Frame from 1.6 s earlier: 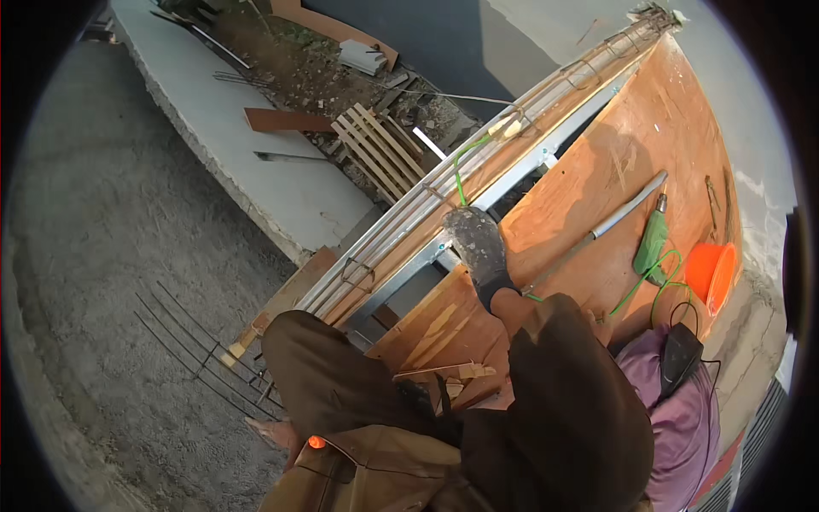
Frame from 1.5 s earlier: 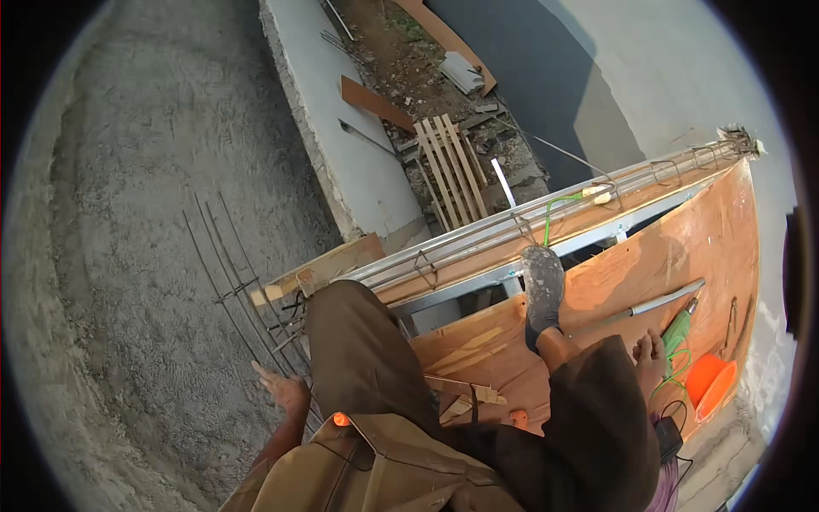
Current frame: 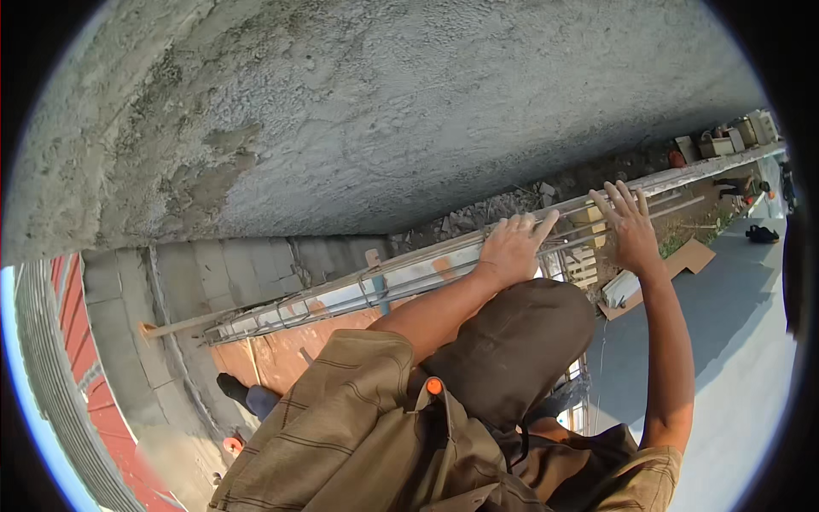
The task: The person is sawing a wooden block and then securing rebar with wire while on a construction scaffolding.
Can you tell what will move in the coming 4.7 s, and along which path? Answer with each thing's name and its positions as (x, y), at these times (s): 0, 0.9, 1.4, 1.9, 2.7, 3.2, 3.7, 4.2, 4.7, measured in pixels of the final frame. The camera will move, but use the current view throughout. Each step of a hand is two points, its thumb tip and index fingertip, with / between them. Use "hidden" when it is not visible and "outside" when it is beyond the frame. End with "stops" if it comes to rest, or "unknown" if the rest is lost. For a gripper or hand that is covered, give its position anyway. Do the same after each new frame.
curved pruning saw with orange handle: hidden (348, 400) (305, 394) (289, 316) (715, 318) (612, 266) (595, 251) (595, 243) (594, 243)
left hand: (531, 254)/(548, 210) (364, 408)/(365, 410) (336, 417)/(332, 410) (236, 299)/(227, 283) (638, 224)/(605, 161) (579, 226)/(565, 171) (578, 225)/(568, 177) (592, 220)/(571, 172) (595, 198)/(560, 168)
right hand: (608, 242)/(596, 193) (605, 218)/(597, 190) (593, 214)/(584, 182) (607, 271)/(618, 232) (689, 349)/(682, 345) (610, 308)/(602, 308) (597, 293)/(596, 277) (597, 278)/(595, 262) (598, 281)/(596, 265)

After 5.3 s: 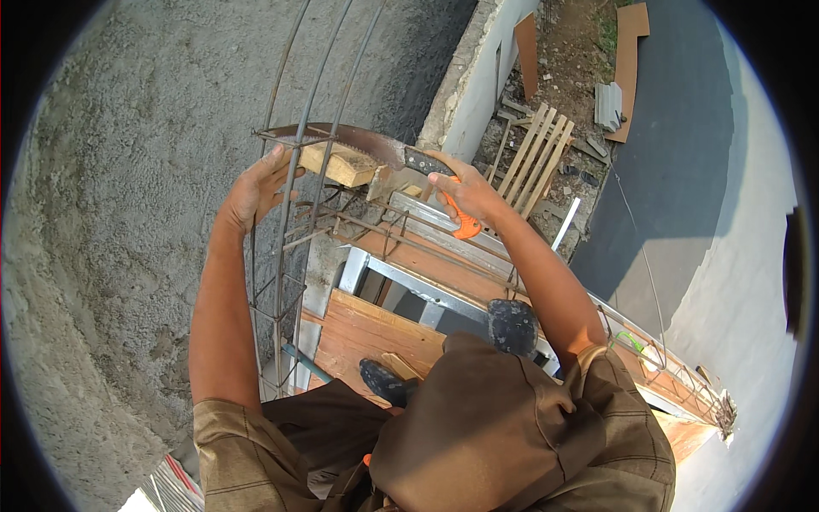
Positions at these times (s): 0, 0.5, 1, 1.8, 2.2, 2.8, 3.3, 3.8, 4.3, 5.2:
curved pruning saw with orange handle: (388, 151) (393, 153) (404, 159) (386, 150) (413, 157) (416, 154) (399, 148) (386, 145) (461, 167) (387, 145)
left hand: (278, 144)/(293, 153) (285, 144)/(296, 154) (284, 146)/(298, 155) (282, 153)/(297, 159) (283, 159)/(297, 157) (285, 160)/(300, 154) (286, 162)/(300, 154) stops
right hand: (429, 177)/(425, 155) (433, 180)/(430, 159) (436, 185)/(434, 162) (419, 171)/(417, 150) (448, 180)/(442, 161) (449, 177)/(444, 157) (446, 175)/(439, 152) (436, 173)/(427, 149) (516, 201)/(508, 180) (436, 165)/(428, 145)

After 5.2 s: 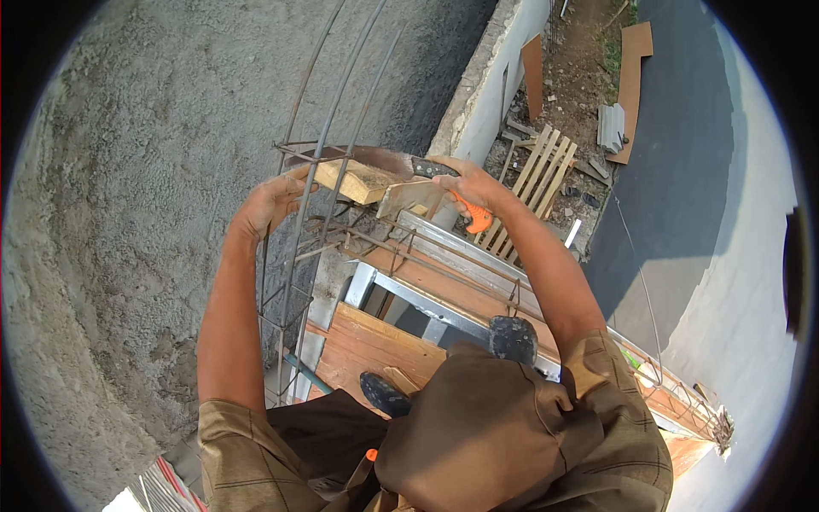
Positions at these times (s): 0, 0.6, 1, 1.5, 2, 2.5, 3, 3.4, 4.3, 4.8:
curved pruning saw with orange handle: (398, 164) (481, 185) (474, 181) (483, 185) (389, 162) (424, 165) (375, 158) (424, 163) (469, 180) (412, 167)
left hand: (299, 181)/(315, 169) (299, 182)/(317, 169) (297, 183)/(313, 168) (298, 184)/(316, 170) (299, 188)/(317, 171) (298, 187)/(317, 169) (297, 190)/(315, 171) (294, 167)/(290, 163) (386, 204)/(319, 160) (374, 200)/(307, 154)
right hand: (444, 186)/(436, 166) (510, 201)/(502, 181) (522, 202)/(510, 186) (500, 198)/(488, 175) (427, 179)/(420, 162) (456, 179)/(449, 159) (413, 173)/(401, 153) (467, 182)/(458, 165) (485, 198)/(472, 171) (443, 185)/(429, 160)

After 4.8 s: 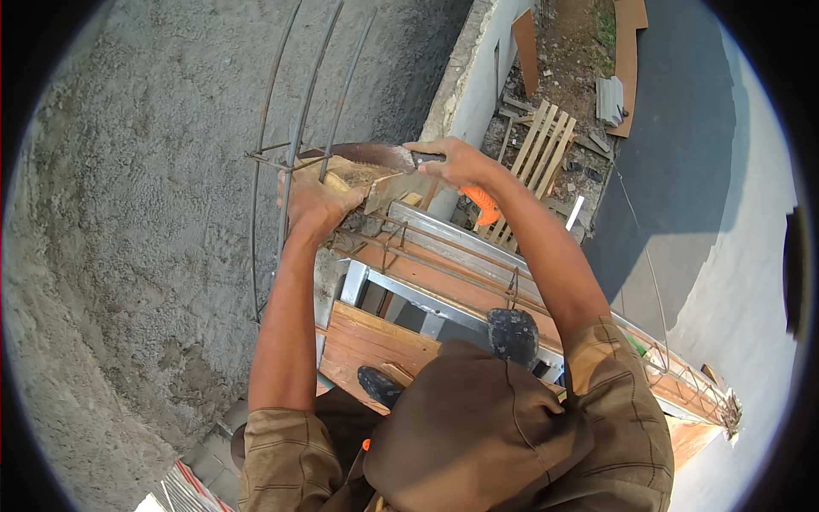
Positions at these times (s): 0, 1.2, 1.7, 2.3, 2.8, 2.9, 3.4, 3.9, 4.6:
curved pruning saw with orange handle: (398, 157) (410, 168) (368, 154) (453, 182) (459, 174) (377, 160) (379, 160) (451, 175) (372, 159)
right hand: (432, 175)/(416, 148) (443, 188)/(430, 161) (402, 173)/(391, 147) (465, 195)/(451, 167) (483, 193)/(465, 163) (412, 175)/(396, 150) (418, 179)/(404, 154) (479, 195)/(460, 170) (425, 180)/(410, 154)

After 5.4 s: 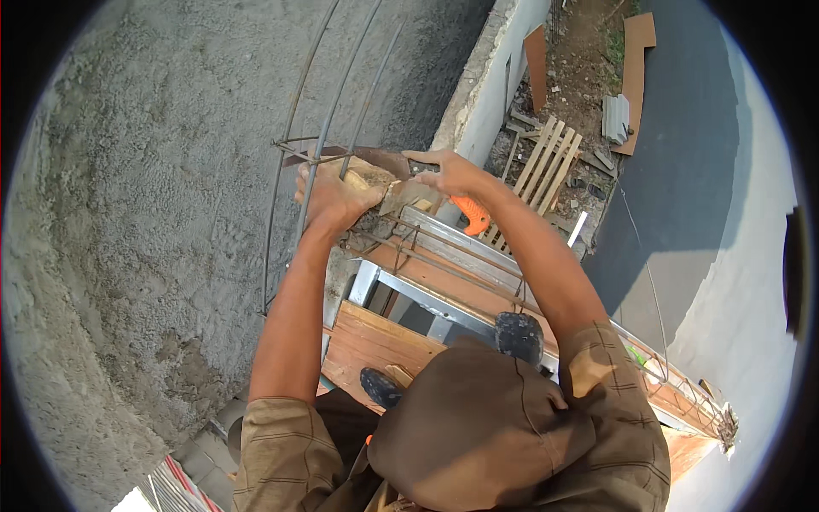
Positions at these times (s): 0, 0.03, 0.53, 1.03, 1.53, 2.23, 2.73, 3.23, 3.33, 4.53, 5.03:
curved pruning saw with orange handle: (394, 164) (407, 166) (486, 182) (464, 173) (393, 164) (479, 173) (406, 164) (399, 165) (460, 162) (438, 167) (491, 177)
left hand: (376, 190)/(306, 147) (377, 192)/(308, 148) (379, 194)/(322, 160) (374, 193)/(315, 158) (377, 193)/(314, 155) (375, 194)/(317, 160) (377, 192)/(318, 158) (374, 192)/(314, 153) (377, 192)/(311, 151) (373, 190)/(321, 164) (381, 191)/(327, 163)
right hand: (423, 173)/(410, 148) (439, 180)/(425, 155) (492, 195)/(478, 169) (473, 194)/(458, 168) (444, 181)/(430, 157) (488, 191)/(473, 164) (457, 178)/(441, 155) (452, 178)/(434, 153) (482, 181)/(463, 155) (476, 189)/(446, 155) (511, 194)/(486, 161)

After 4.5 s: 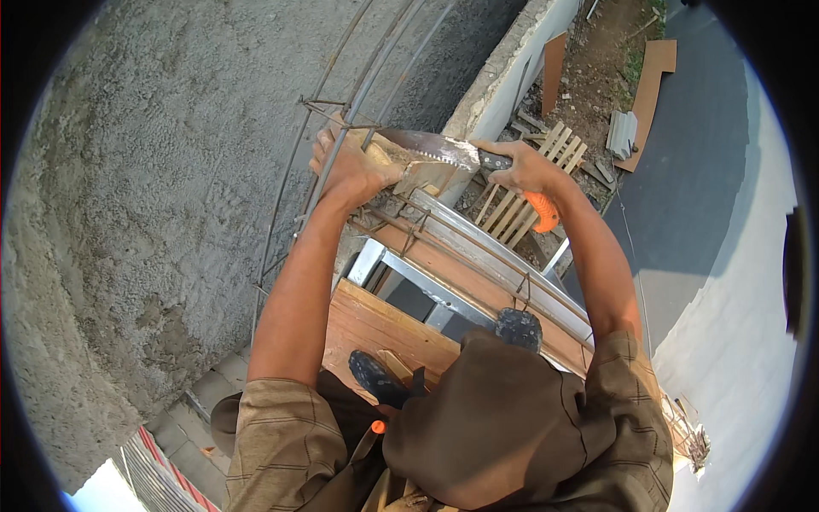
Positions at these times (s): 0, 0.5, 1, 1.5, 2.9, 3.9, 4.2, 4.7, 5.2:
curved pruning saw with orange handle: (457, 154) (507, 171) (499, 162) (409, 143) (494, 171) (489, 150) (408, 141) (437, 144) (500, 158)
left hand: (388, 168)/(337, 134) (396, 170)/(343, 134) (392, 173)/(344, 138) (392, 169)/(339, 135) (358, 130)/(336, 139) stops
right hand: (492, 181)/(466, 143) (525, 191)/(504, 156) (515, 193)/(492, 153) (463, 176)/(440, 141) (531, 195)/(519, 172) (504, 155)/(488, 138) (452, 148)/(437, 130) (467, 155)/(450, 136) (501, 167)/(487, 148)

